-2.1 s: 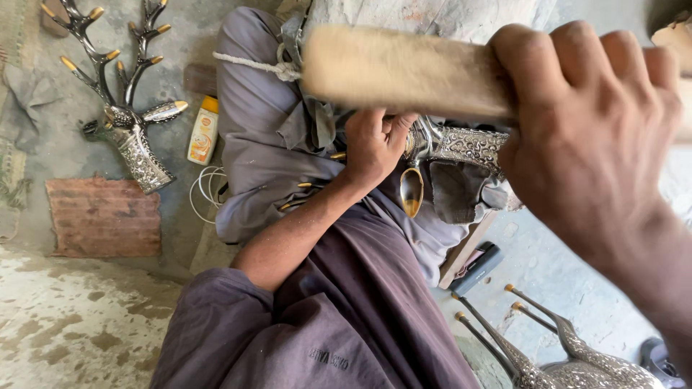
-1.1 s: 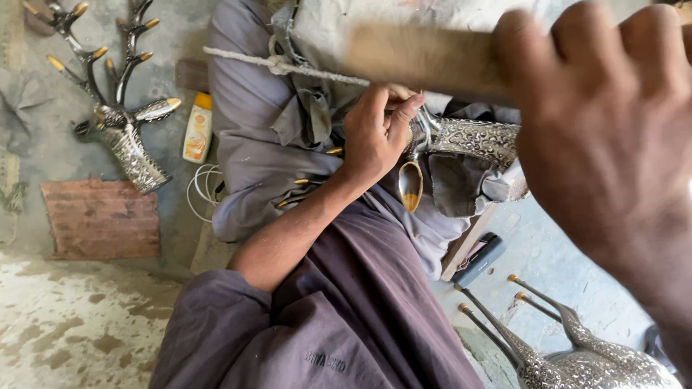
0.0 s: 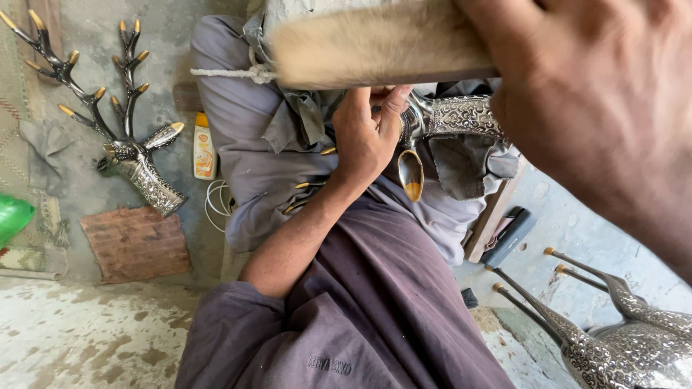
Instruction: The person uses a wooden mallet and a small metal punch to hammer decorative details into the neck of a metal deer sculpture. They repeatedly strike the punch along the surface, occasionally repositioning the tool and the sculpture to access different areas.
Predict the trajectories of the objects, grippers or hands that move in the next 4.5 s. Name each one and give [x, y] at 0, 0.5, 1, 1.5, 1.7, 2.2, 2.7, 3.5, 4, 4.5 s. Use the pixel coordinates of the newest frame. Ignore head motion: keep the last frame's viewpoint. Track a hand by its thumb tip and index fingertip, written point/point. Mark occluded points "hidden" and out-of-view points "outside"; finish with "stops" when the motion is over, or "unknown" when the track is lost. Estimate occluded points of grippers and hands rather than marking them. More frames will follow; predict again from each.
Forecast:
wooden mallet: [443, 38] [579, 119] [678, 96] outside outside [687, 246] [649, 264] [621, 308] [553, 298] [477, 213]
small metal punch: [458, 77] [476, 135] [528, 122] [543, 152] [573, 181] [570, 253] [559, 291] [518, 323] [437, 304] [380, 209]
left hand: [408, 88]/[395, 82] [501, 144]/[482, 142] [555, 137]/[531, 132] [562, 160]/[542, 153] [593, 190]/[577, 179] [589, 267]/[576, 256] [576, 305]/[562, 292] [531, 340]/[520, 327] [456, 316]/[442, 308] [400, 217]/[384, 209]
right hand: [525, 52]/[498, 29] [674, 122]/[641, 96] outside outside outside outside outside/[688, 280] [644, 326]/[637, 315] [591, 328]/[595, 323] [547, 236]/[523, 206]

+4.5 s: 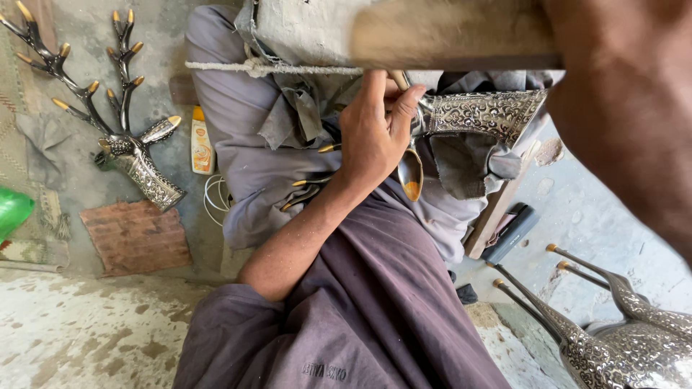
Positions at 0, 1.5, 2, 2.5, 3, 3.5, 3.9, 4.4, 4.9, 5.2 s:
wooden mallet: [508, 32] [474, 42] [483, 62] [482, 84] [477, 103] [476, 112] [482, 120] [477, 112] [484, 112] [510, 107]
small metal punch: [400, 81] [376, 70] [378, 78] hidden hidden hidden hidden hidden hidden hidden
left hand: [421, 86]/[405, 82] [396, 86]/[378, 83] [396, 92]/[382, 82] [393, 105]/[381, 93] [389, 115]/[381, 98] [385, 120]/[377, 100] [386, 116]/[378, 102] [381, 115]/[369, 103] [382, 117]/[374, 102] [393, 112]/[384, 92]
right hand: [584, 42]/[560, 2] [533, 59]/[524, 24] [549, 85]/[534, 46] [538, 113]/[528, 76] [539, 125]/[526, 101] [539, 140]/[530, 121] [545, 138]/[538, 121] [540, 137]/[533, 126] [542, 127]/[537, 119] [559, 124]/[554, 118]

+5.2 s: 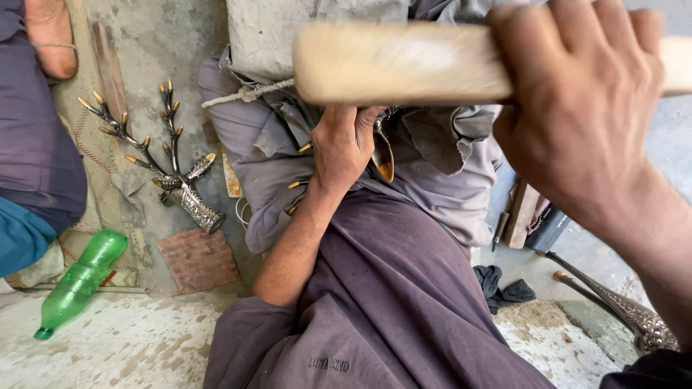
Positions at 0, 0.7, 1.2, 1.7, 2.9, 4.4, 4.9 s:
wooden mallet: [481, 65] [509, 89] [533, 92] [543, 93] [604, 104] outside outside
small metal punch: hidden hidden hidden hidden [450, 93] [381, 40] [407, 20]
left hand: [379, 106]/[366, 89] [385, 117]/[375, 110] [401, 116]/[391, 98] [405, 121]/[404, 101] [428, 102]/[440, 76] [402, 38]/[387, 39] [422, 4]/outside
right hand: [546, 68]/[530, 61] [560, 63]/[549, 63] [579, 57]/[568, 63] [581, 93]/[573, 80] [635, 107]/[631, 92] outside outside

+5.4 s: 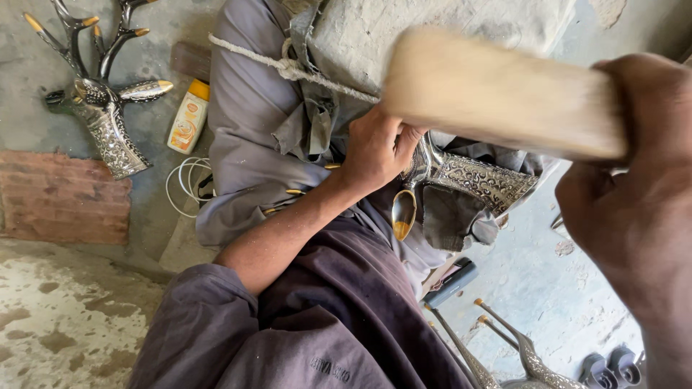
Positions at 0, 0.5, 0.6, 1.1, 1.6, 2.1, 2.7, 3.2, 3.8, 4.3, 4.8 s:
wooden mallet: [551, 106] [569, 86] [571, 108] [597, 101] [607, 87] [608, 110] [630, 114] [637, 119] [679, 160] [684, 163] outside
small metal punch: [417, 115] [444, 113] [444, 120] [463, 117] [469, 118] [490, 122] [495, 127] [505, 131] [532, 143] [542, 154] [548, 167]
left hand: [430, 122]/[420, 109] [458, 126]/[447, 114] [461, 129]/[450, 118] [475, 129]/[463, 124] [488, 132]/[471, 129] [502, 137]/[487, 132] [516, 142]/[499, 137] [524, 147]/[505, 142] [541, 169]/[530, 151] [553, 179]/[536, 165] [550, 190]/[547, 173]
right hand: [604, 123]/[603, 89] [631, 137]/[630, 86] [637, 139]/[627, 91] [655, 123]/[654, 112] [665, 121]/[657, 98] [664, 136]/[664, 110] [688, 129]/[687, 106] [690, 123]/[690, 107] outside outside outside

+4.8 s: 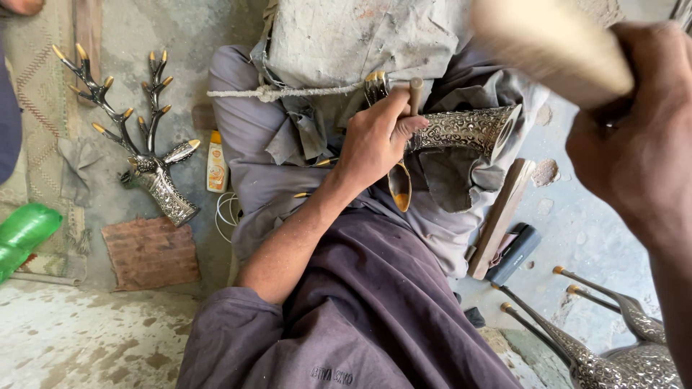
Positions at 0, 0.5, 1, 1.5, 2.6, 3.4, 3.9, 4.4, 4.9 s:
wooden mallet: [578, 59] [550, 74] [574, 118] [564, 135] [542, 193] [510, 171] [498, 169] [533, 123] [512, 194]
small metal punch: [415, 98] [417, 107] [439, 119] [428, 140] hidden [285, 123] [316, 89] [375, 98] [419, 125]
left hand: [428, 120]/[418, 104] [435, 122]/[419, 117] [441, 134]/[439, 112] [439, 147]/[436, 130] [431, 165]/[446, 152] [312, 129]/[296, 119] [341, 108]/[322, 88] [386, 116]/[383, 89] [391, 121]/[422, 114]
right hand: [598, 100]/[602, 65] [599, 106]/[590, 79] [593, 152]/[595, 131] [574, 161]/[571, 147] [559, 193]/[567, 192] [477, 208]/[496, 184] [463, 208]/[479, 188] [482, 171]/[525, 146] [469, 206]/[507, 194]

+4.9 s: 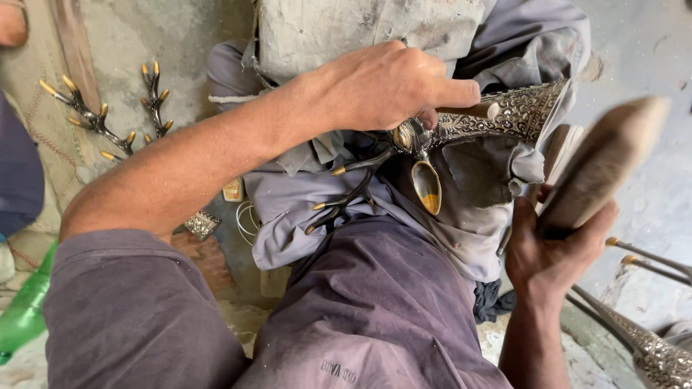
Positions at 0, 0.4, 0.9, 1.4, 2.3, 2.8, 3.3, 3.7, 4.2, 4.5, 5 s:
wooden mallet: [589, 178] [557, 170] [566, 131] [573, 197] [574, 205] [621, 158] [483, 45] [606, 69] [585, 158] [635, 177] [568, 56]
small metal punch: [474, 110] [462, 97] [437, 94] [487, 127] [494, 141] [426, 98] [394, 111] [464, 99] [507, 123] [464, 78] [377, 111]
left hand: [437, 109]/[478, 98] [441, 116]/[454, 87] [442, 120]/[451, 81] [453, 131]/[488, 121] [466, 142]/[497, 131] [445, 119]/[432, 84] [427, 119]/[404, 114] [461, 124]/[465, 89] [466, 116]/[505, 108] [447, 102]/[458, 88] [411, 112]/[389, 110]
right hand: [533, 194]/[583, 179] [573, 191]/[590, 172] [591, 181]/[615, 155] [556, 235]/[582, 217] [564, 231]/[593, 213] [609, 183]/[653, 160] [585, 100]/[584, 40] [615, 122]/[607, 78] [598, 200]/[630, 170] [601, 214]/[627, 192] [646, 125]/[656, 150]

